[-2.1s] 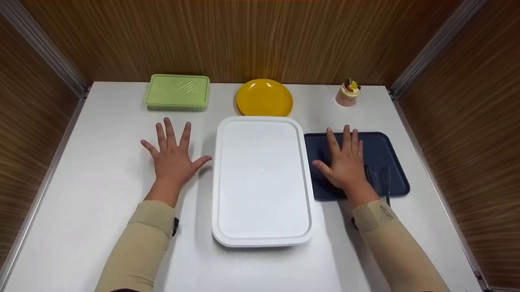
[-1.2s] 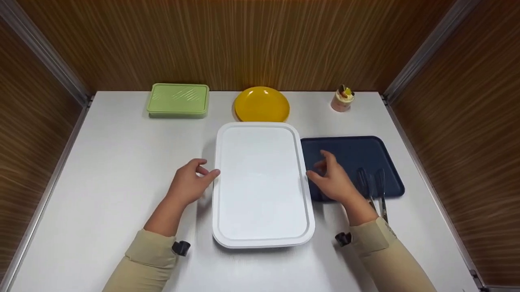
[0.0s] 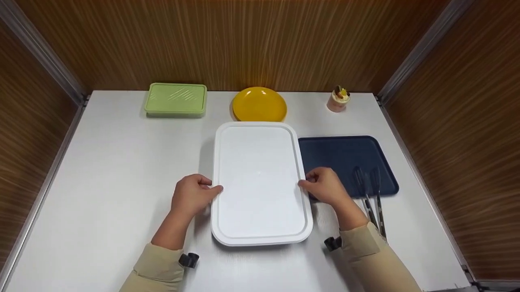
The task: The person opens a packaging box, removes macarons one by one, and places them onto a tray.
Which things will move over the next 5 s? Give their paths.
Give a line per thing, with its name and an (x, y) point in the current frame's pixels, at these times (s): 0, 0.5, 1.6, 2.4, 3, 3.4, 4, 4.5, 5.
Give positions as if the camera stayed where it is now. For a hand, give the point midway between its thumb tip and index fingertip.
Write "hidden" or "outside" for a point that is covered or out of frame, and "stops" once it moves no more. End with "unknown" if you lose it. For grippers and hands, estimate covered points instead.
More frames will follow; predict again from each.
white plastic box lid: (260, 180) (261, 179) (218, 169) (175, 169) (154, 176) (153, 177) (153, 172) (150, 170) (147, 170)
left hand: (221, 184) (220, 184) (174, 171) (129, 173) (108, 181) (108, 181) (113, 176) (113, 173) (116, 165)
right hand: (308, 180) (308, 179) (273, 170) (224, 182) (197, 185) (187, 187) (182, 180) (181, 177) (181, 175)

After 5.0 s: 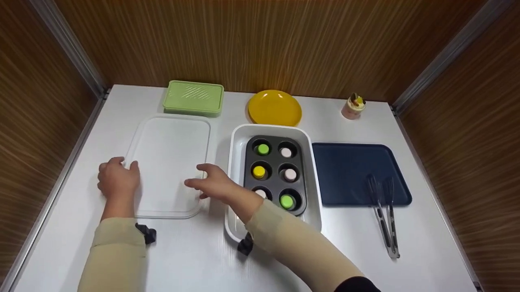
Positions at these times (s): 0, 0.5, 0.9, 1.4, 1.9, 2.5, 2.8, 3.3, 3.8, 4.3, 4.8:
metal tongs: (385, 213) (385, 213) (385, 213) (385, 213) (385, 213) (384, 211) (384, 212) (385, 207) (382, 197) (368, 181) (339, 183)
left hand: (134, 159) (197, 168) (238, 200) (243, 211) (242, 210) (239, 204) stops
right hand: (197, 172) (262, 156) (330, 153) (380, 176) (400, 203) (392, 214) (391, 217) (394, 215) (393, 207) (381, 198) (358, 199)

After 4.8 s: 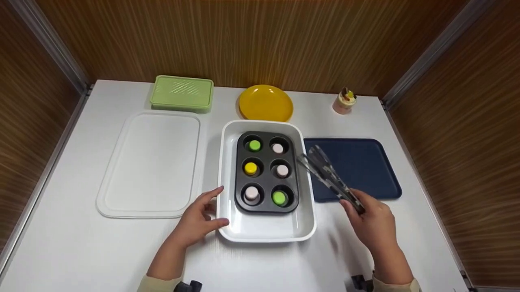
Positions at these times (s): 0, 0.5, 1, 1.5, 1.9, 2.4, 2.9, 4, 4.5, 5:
metal tongs: (331, 179) (299, 185) (283, 193) (276, 196) (274, 199) (275, 198) (276, 197) (319, 162) (335, 147) (334, 148)
pale pink macaron: (252, 192) (252, 192) (252, 192) (252, 192) (252, 192) (252, 192) (252, 192) (288, 148) (312, 137) (315, 140)
right hand: (350, 194) (323, 199) (307, 203) (302, 209) (300, 212) (298, 211) (298, 208) (339, 177) (354, 166) (350, 166)

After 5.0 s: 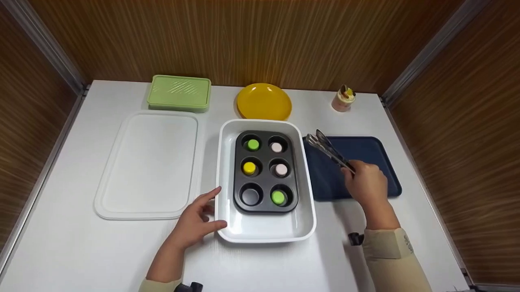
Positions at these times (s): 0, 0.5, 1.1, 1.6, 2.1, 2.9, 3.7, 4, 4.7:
metal tongs: (330, 152) (328, 154) (327, 154) (329, 155) (329, 152) (310, 152) (280, 165) (275, 168) (271, 173)
right hand: (350, 165) (348, 167) (347, 167) (348, 168) (350, 166) (329, 164) (302, 174) (298, 178) (293, 183)

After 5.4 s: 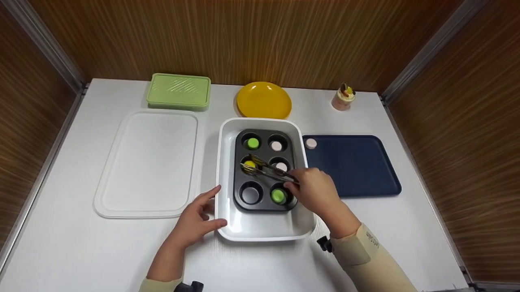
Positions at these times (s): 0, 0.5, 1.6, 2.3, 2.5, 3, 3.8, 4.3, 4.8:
metal tongs: (271, 171) (271, 171) (271, 170) (274, 167) (279, 164) (294, 158) (332, 146) (350, 144) (358, 145)
yellow macaron: (249, 165) (250, 165) (250, 164) (252, 159) (255, 156) (270, 145) (308, 130) (328, 128) (339, 131)
right hand: (292, 180) (292, 180) (292, 180) (297, 177) (301, 175) (315, 166) (353, 156) (368, 153) (377, 155)

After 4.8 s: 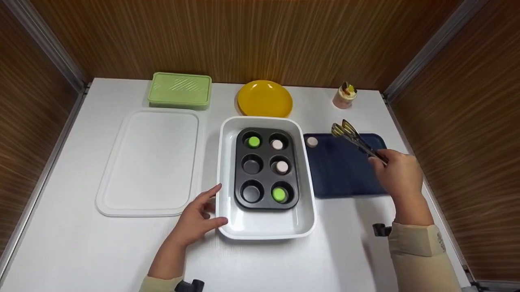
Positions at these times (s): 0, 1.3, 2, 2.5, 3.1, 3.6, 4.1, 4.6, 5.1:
metal tongs: (359, 143) (357, 149) (358, 149) (358, 147) (349, 142) (327, 137) (306, 131) (290, 128) (280, 134)
yellow macaron: (340, 129) (341, 139) stops
right hand: (378, 153) (374, 159) (374, 159) (375, 158) (366, 153) (348, 147) (325, 141) (311, 138) (298, 144)

